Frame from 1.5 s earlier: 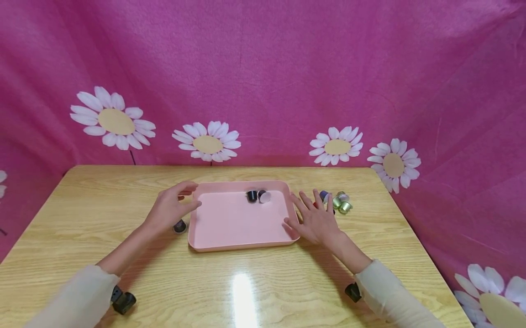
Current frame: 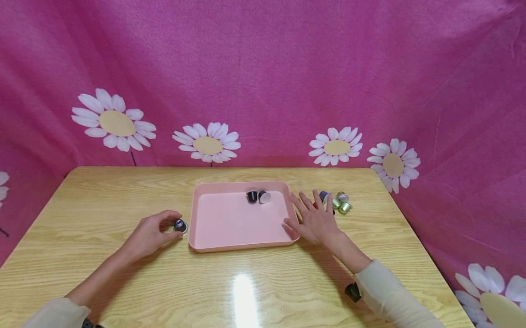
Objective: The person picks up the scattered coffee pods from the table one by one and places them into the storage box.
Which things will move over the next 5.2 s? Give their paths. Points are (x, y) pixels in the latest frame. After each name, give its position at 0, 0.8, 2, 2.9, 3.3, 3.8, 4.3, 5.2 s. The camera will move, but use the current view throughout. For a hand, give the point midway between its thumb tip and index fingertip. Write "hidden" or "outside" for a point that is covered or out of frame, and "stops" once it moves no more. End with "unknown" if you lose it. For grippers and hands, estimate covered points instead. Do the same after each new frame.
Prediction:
dark purple coffee pod: (179, 226) (179, 226) (178, 218) (191, 195) (202, 191) (221, 193) (230, 194) (237, 196)
left hand: (189, 223) (189, 223) (187, 215) (199, 193) (211, 191) (229, 192) (238, 193) (243, 195)

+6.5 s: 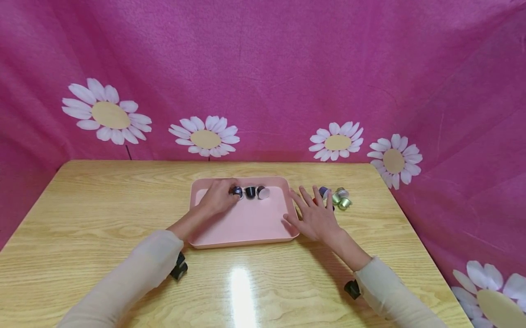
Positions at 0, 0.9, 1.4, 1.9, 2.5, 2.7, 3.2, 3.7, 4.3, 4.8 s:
left hand: (244, 191) (243, 186) (227, 186) (215, 196) (210, 201) stops

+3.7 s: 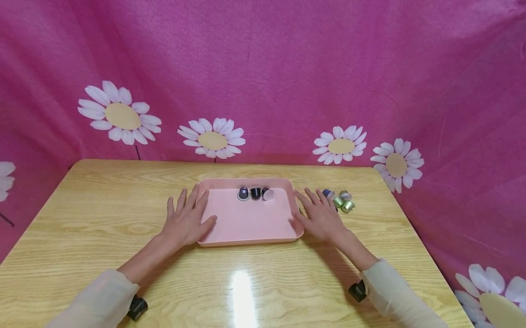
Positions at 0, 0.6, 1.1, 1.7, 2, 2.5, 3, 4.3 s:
light green metallic coffee pod: (348, 206) (348, 206) (348, 206) (348, 206) (348, 205) (348, 207) (351, 207) (331, 189)
right hand: (297, 201) (319, 195) (344, 194) (350, 201) (347, 203) (347, 205) (348, 205) (329, 190)

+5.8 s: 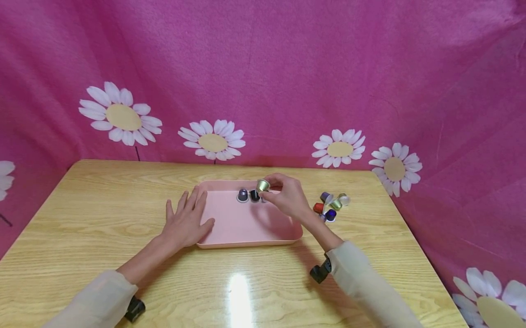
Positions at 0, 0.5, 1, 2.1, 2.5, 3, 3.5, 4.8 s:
light green metallic coffee pod: (263, 186) (250, 191) (242, 196) (234, 196) (234, 197) stops
right hand: (265, 188) (253, 192) (245, 199) (236, 200) stops

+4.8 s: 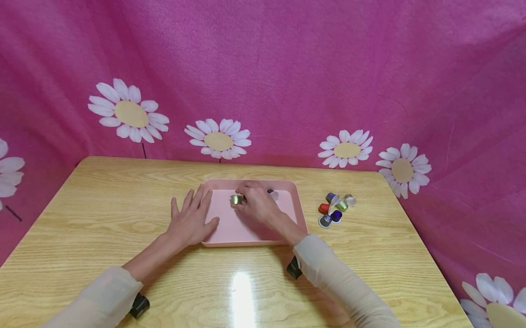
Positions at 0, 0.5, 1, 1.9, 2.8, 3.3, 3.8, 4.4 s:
right hand: (241, 198) (246, 193) (264, 187) (312, 185) (349, 188) (349, 194) stops

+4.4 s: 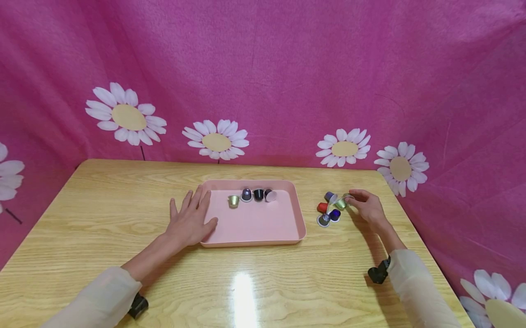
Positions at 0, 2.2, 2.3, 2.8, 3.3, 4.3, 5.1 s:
silver coffee pod: (348, 198) (344, 182) (340, 181) (322, 181) (296, 190) (270, 210) (269, 210)
right hand: (348, 193) (345, 179) (341, 178) (323, 179) (299, 189) (273, 206) (272, 208)

